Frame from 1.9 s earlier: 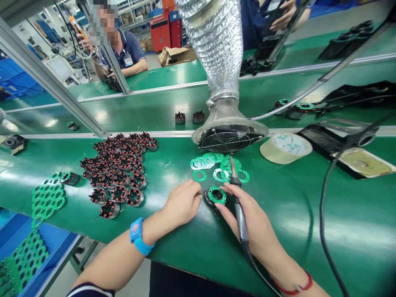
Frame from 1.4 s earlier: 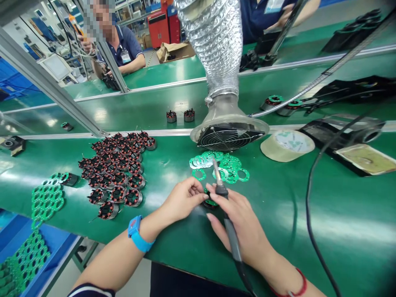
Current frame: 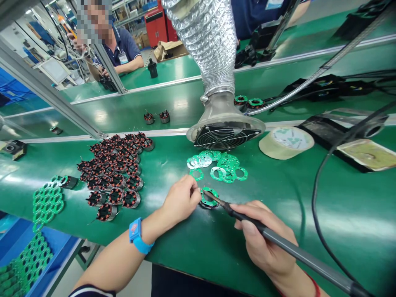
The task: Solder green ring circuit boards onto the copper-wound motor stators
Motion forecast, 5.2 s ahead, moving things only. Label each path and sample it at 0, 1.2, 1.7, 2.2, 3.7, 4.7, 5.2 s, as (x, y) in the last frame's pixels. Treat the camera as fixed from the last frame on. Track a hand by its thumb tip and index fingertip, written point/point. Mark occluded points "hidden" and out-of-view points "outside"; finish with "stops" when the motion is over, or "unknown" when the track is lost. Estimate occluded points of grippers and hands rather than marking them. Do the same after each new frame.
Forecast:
soldering iron: (263, 230) hidden hidden hidden (236, 229) (279, 227) (275, 222)
copper-wound stator with green ring board: (209, 198) (203, 195) (203, 195) (203, 195) (212, 203) (216, 203) (216, 203)
copper-wound motor stator: (165, 117) (165, 117) (153, 112) (142, 141) hidden hidden hidden
left hand: (196, 190)/(195, 192) (148, 110)/(140, 106) (149, 118)/(146, 113) (147, 138)/(145, 136) (208, 196)/(209, 199) (207, 193)/(204, 198) (206, 193)/(203, 198)

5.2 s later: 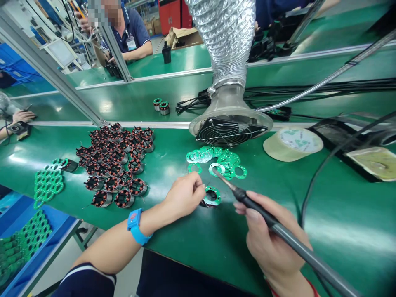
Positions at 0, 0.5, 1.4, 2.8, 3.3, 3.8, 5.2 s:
soldering iron: (267, 219) (238, 214) (230, 214) hidden hidden hidden (271, 228)
copper-wound stator with green ring board: (211, 197) (209, 196) (210, 196) (169, 113) (166, 105) (125, 119) (125, 119)
copper-wound motor stator: (137, 186) (137, 186) (137, 186) (137, 186) (137, 186) (138, 188) (200, 194)
left hand: (202, 187)/(198, 191) (208, 202)/(211, 180) (210, 205)/(210, 177) (174, 126)/(168, 113) (167, 113)/(163, 107) (142, 206)/(141, 196) (203, 207)/(207, 190)
right hand: (244, 209)/(244, 193) (214, 201)/(223, 182) (211, 201)/(218, 183) unknown

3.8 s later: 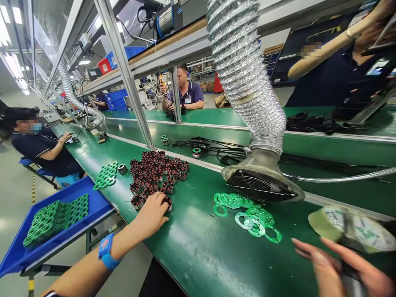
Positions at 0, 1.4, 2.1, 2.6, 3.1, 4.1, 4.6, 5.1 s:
soldering iron: hidden outside outside outside outside (266, 273) (264, 260) (244, 265)
copper-wound motor stator: (165, 204) (222, 236) (221, 230) (222, 230) (223, 232) (217, 228) (227, 244) (228, 245)
green ring circuit board: hidden (238, 237) (238, 237) (238, 237) (238, 237) (240, 245) (244, 258) hidden
left hand: (166, 219)/(168, 210) (222, 249)/(230, 233) (226, 243)/(227, 222) (227, 243)/(226, 221) (227, 243)/(229, 223) (225, 240)/(221, 220) (224, 252)/(231, 235) (222, 234)/(225, 236)

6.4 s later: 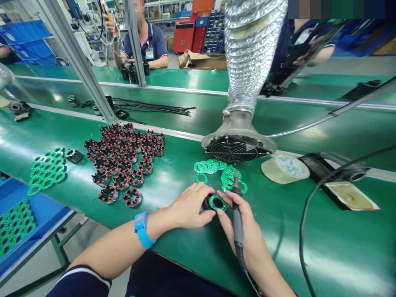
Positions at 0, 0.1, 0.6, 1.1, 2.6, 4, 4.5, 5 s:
soldering iron: (237, 219) (240, 221) (242, 222) (244, 224) (230, 215) (264, 235) (249, 223) (237, 213)
left hand: (214, 213)/(218, 198) (223, 216)/(220, 199) (218, 217)/(228, 207) (221, 214)/(223, 205) (201, 206)/(200, 205) (204, 197)/(204, 198) (204, 198)/(203, 199) (209, 200)/(205, 198)
right hand: (218, 209)/(224, 193) (224, 211)/(225, 196) (227, 212)/(233, 197) (227, 212)/(232, 200) (214, 210)/(218, 194) (250, 227)/(241, 218) unknown

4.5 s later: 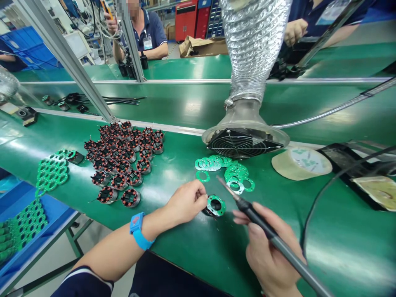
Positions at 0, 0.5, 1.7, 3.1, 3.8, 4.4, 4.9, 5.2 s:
soldering iron: (253, 226) (240, 215) (239, 229) hidden (242, 214) (234, 231) (259, 236) (260, 233)
copper-wound motor stator: (214, 208) (218, 204) (212, 205) (214, 206) (222, 203) (214, 208) stops
green ring circuit board: (216, 205) (219, 201) (213, 203) (215, 203) (225, 200) (215, 210) (215, 205) (216, 205)
left hand: (204, 198)/(203, 199) (209, 201)/(205, 198) (204, 197)/(206, 200) (199, 194)/(199, 199) (210, 208)/(208, 205) (212, 204)/(210, 206) (204, 196)/(203, 201) (203, 197)/(203, 202)

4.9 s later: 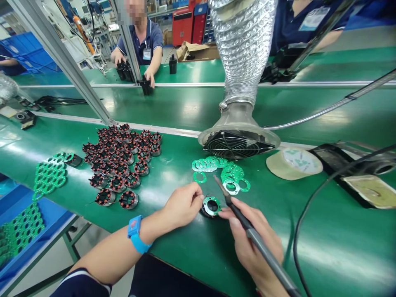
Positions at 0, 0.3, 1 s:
soldering iron: (252, 234) (253, 232) (256, 226)

